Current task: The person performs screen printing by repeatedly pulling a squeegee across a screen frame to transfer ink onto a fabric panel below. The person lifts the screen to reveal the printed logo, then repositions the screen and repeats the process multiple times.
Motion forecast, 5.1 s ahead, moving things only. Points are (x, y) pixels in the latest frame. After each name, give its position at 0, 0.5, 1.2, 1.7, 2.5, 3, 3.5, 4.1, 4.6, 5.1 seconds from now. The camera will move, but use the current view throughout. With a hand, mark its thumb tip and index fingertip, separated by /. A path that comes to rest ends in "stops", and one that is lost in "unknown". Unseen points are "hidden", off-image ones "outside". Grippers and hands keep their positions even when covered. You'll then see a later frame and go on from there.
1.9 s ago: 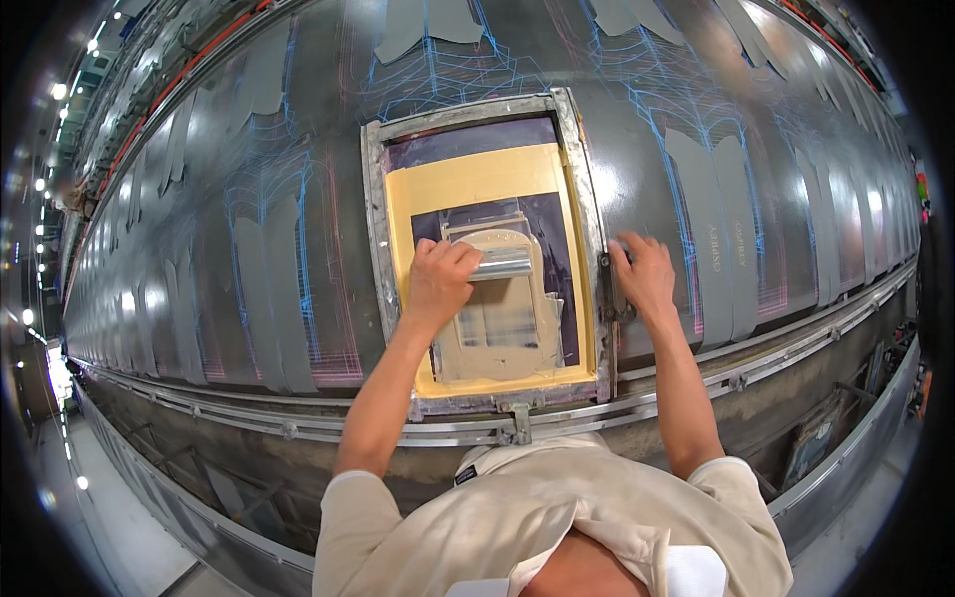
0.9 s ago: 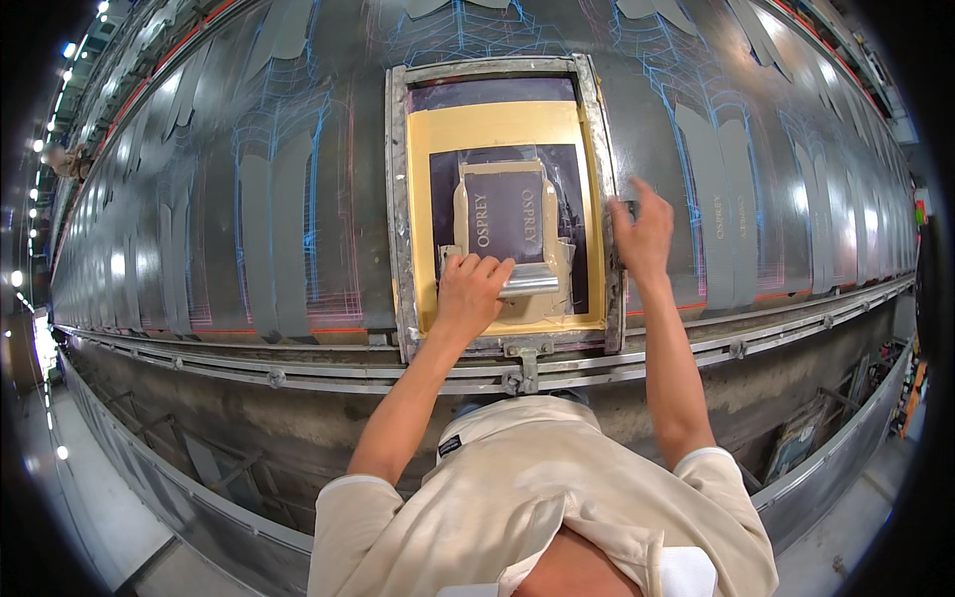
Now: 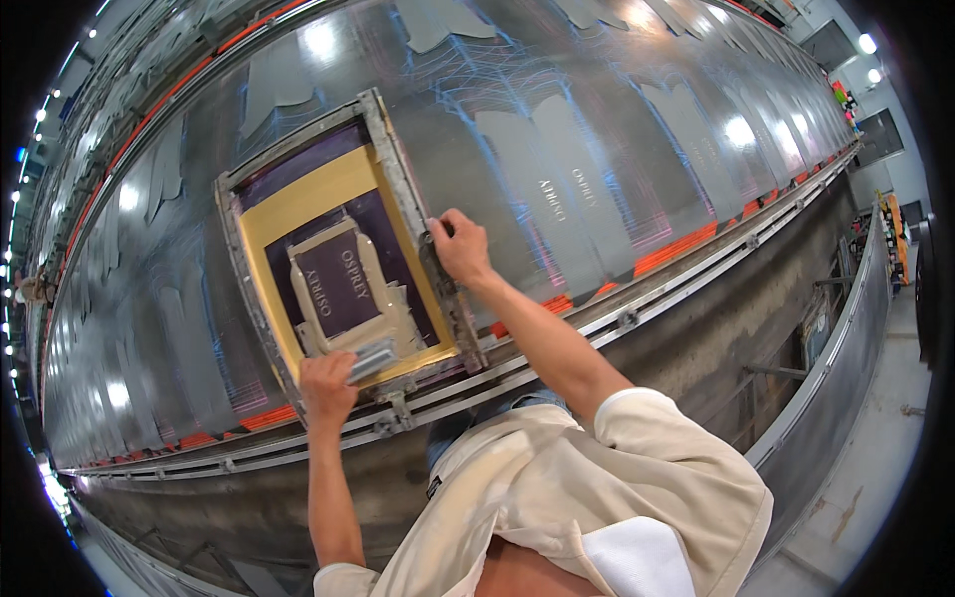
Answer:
metal screen printing frame: (343, 261) (362, 284) (357, 284) (369, 280) (219, 334) (232, 330) (221, 335) (221, 335) (205, 340) (170, 357)
metal-handled squeegee: (358, 364) (374, 335) (360, 261) (386, 350) (232, 411) (212, 363) (201, 308) (225, 391) (198, 400) (165, 428)
left hand: (349, 372)/(353, 356) (357, 346)/(363, 333) (348, 275)/(346, 268) (376, 365)/(373, 350) (227, 418)/(224, 407) (205, 367)/(207, 361) (196, 318)/(197, 312) (222, 400)/(218, 388) (195, 407)/(193, 397) (164, 433)/(161, 427)
right hand: (433, 220)/(442, 224) (465, 239)/(475, 242) (379, 263)/(380, 256) (469, 230)/(486, 225) (264, 300)/(277, 301) (267, 307)/(282, 305) (209, 310)/(209, 305) (234, 317)/(246, 305) (220, 319)/(234, 322) (175, 344)/(185, 347)

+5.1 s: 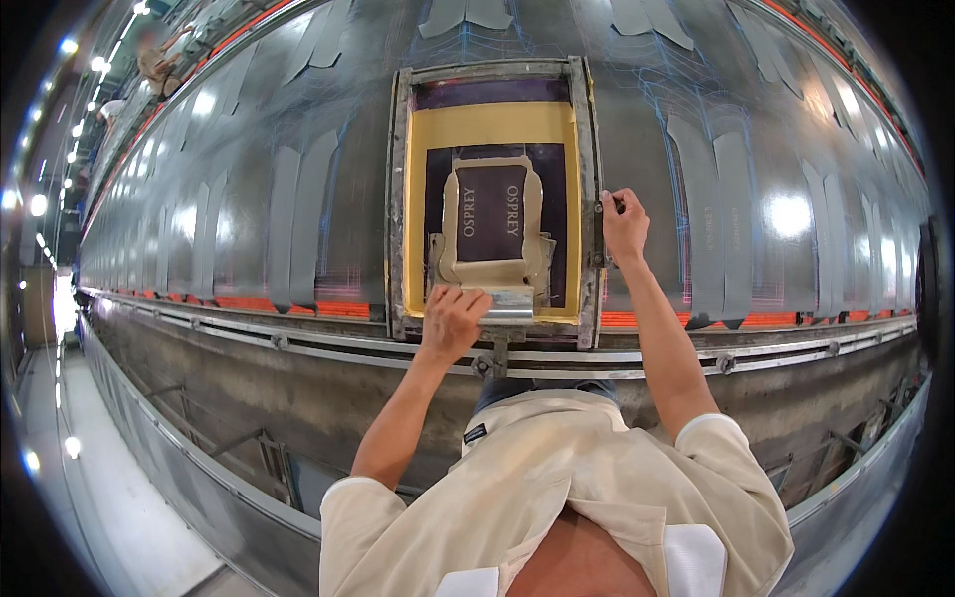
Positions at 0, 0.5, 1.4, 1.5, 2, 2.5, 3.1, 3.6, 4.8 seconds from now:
metal screen printing frame: (494, 201) (496, 211) (496, 211) (503, 210) (426, 200) (346, 211) (336, 220) (336, 220) (245, 223)
metal-handled squeegee: (492, 307) (494, 204) (500, 279) (502, 281) (407, 277) (315, 301) (324, 218) (332, 207) (231, 270)
left hand: (474, 314)/(485, 302) (477, 213)/(483, 198) (484, 287)/(491, 270) (482, 293)/(490, 277) (391, 284)/(399, 272) (305, 302)/(310, 293) (314, 227)/(317, 214) (322, 214)/(321, 205) (229, 275)/(227, 267)
right hand: (605, 192)/(612, 202) (561, 184)/(569, 172) (543, 241)/(551, 224) (617, 196)/(627, 202) (523, 196)/(532, 205) (400, 201)/(411, 206) (349, 195)/(366, 182) (345, 214)/(347, 206) (278, 216)/(287, 221)

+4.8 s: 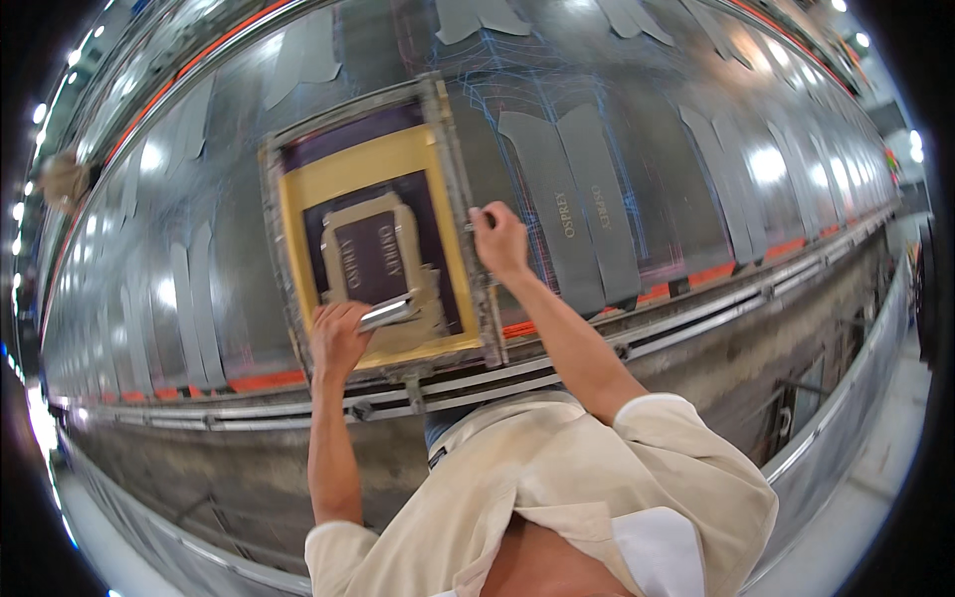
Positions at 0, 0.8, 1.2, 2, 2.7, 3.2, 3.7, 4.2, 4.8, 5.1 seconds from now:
metal screen printing frame: (376, 236) (367, 248) (367, 248) (378, 254) (244, 286) (225, 287) (225, 287) (245, 285) (175, 307) (172, 307)
metal-handled squeegee: (378, 315) (365, 259) (366, 216) (385, 329) (241, 370) (231, 287) (242, 292) (245, 347) (176, 353) (170, 373)
left hand: (372, 324)/(371, 310) (355, 269)/(356, 260) (354, 228)/(353, 221) (368, 339)/(371, 329) (240, 380)/(233, 370) (226, 295)/(224, 286) (233, 300)/(231, 292) (238, 351)/(236, 341) (174, 358)/(170, 349) (168, 379)/(165, 371)
right hand: (475, 209)/(484, 216) (433, 217)/(447, 206) (384, 224)/(385, 215) (481, 208)/(495, 220) (297, 255)/(309, 260) (229, 265)/(245, 253) (256, 295)/(254, 288) (303, 256)/(317, 260) (204, 283)/(213, 286) (195, 289)/(204, 291)

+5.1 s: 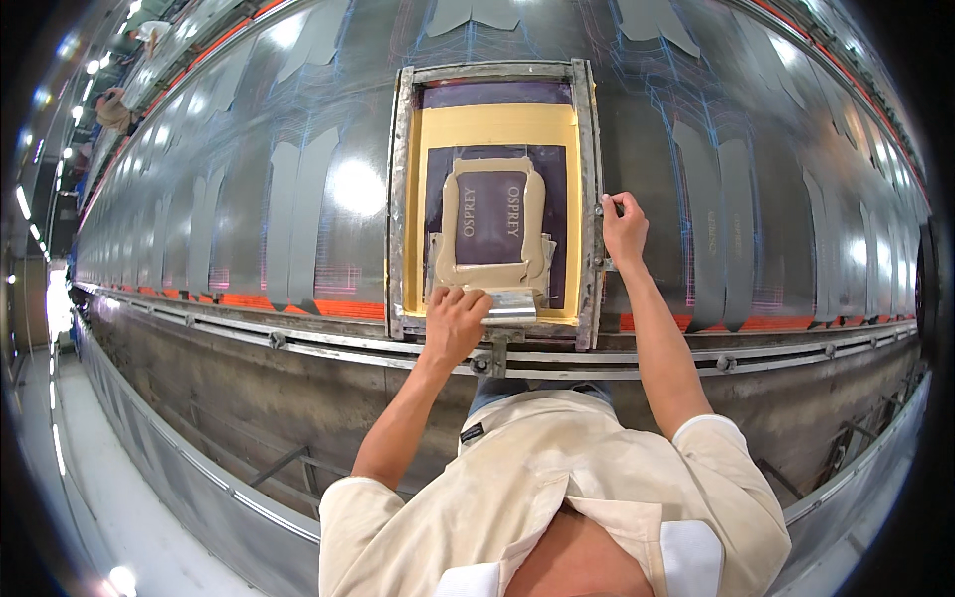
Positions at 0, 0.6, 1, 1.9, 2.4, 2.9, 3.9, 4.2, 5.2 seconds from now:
metal screen printing frame: (495, 201) (491, 201) (491, 201) (493, 216) (485, 208) (478, 199) (491, 207) (466, 205) (292, 207)
metal-handled squeegee: (495, 307) (491, 182) (499, 201) (492, 302) (480, 320) (476, 204) (488, 297) (459, 294) (268, 253)
left hand: (476, 316)/(486, 302) (477, 192)/(476, 181) (480, 207)/(481, 196) (467, 311)/(477, 292) (459, 335)/(472, 314) (456, 212)/(464, 197) (463, 296)/(473, 283) (434, 306)/(443, 289) (259, 254)/(261, 242)
right hand: (605, 195)/(611, 204) (514, 184)/(523, 171) (518, 214)/(520, 200) (615, 210)/(616, 224) (602, 203)/(606, 215) (550, 182)/(560, 171) (613, 201)/(623, 205) (587, 192)/(598, 206) (355, 196)/(373, 200)

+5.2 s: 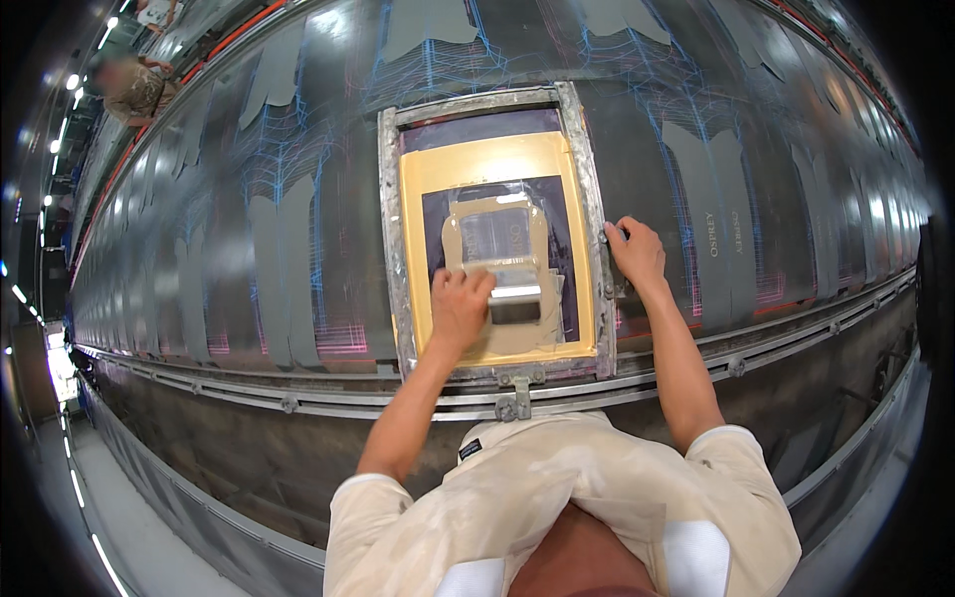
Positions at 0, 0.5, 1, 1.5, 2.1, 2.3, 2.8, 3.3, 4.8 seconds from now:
metal screen printing frame: (497, 236) (498, 239) (498, 239) (500, 237) (486, 238) (489, 238) (494, 243) (494, 243) (292, 262)
metal-handled squeegee: (500, 294) (499, 197) (514, 319) (515, 331) (506, 367) (502, 346) (495, 203) (515, 327) (277, 331)
left hand: (479, 297)/(491, 281) (479, 213)/(482, 198) (495, 333)/(503, 317) (497, 345)/(505, 328) (486, 388)/(502, 362) (477, 363)/(494, 340) (469, 217)/(476, 202) (487, 337)/(497, 321) (267, 344)/(269, 328)
right hand: (605, 225)/(617, 228) (512, 209)/(518, 194) (564, 259)/(575, 236) (628, 212)/(634, 222) (615, 217)/(619, 229) (619, 221)/(621, 231) (513, 217)/(522, 196) (539, 334)/(533, 314) (376, 246)/(390, 251)

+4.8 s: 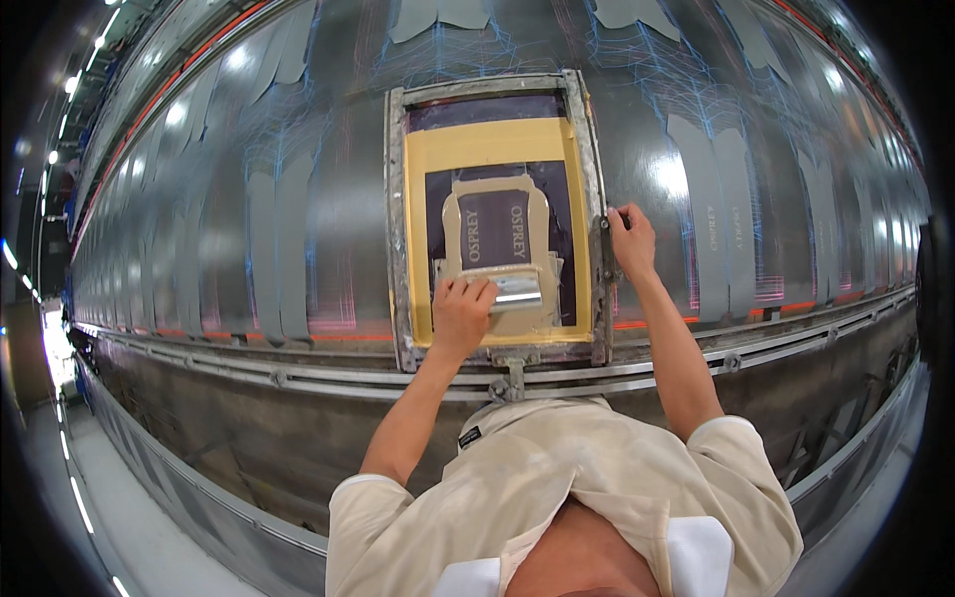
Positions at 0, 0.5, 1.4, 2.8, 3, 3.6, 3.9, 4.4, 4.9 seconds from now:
metal screen printing frame: (497, 221) (501, 218) (511, 224) (310, 242) (310, 242) (326, 240) (330, 237) (315, 246) (313, 248)
metal-handled squeegee: (500, 293) (501, 186) (519, 309) (299, 221) (299, 213) (313, 315) (315, 317) (303, 330) (295, 275)
left hand: (480, 307)/(492, 290) (484, 198)/(486, 189) (499, 320)/(503, 306) (291, 231)/(290, 222) (291, 226)/(293, 219) (302, 318)/(302, 309) (302, 321)/(304, 311) (294, 339)/(295, 324) (284, 284)/(286, 271)
right hand: (610, 212)/(617, 218) (513, 200)/(521, 187) (630, 204)/(636, 217) (306, 230)/(311, 215) (311, 221)/(311, 210) (397, 218)/(416, 223) (405, 220)/(418, 229) (391, 227)/(404, 232) (386, 236)/(400, 239)

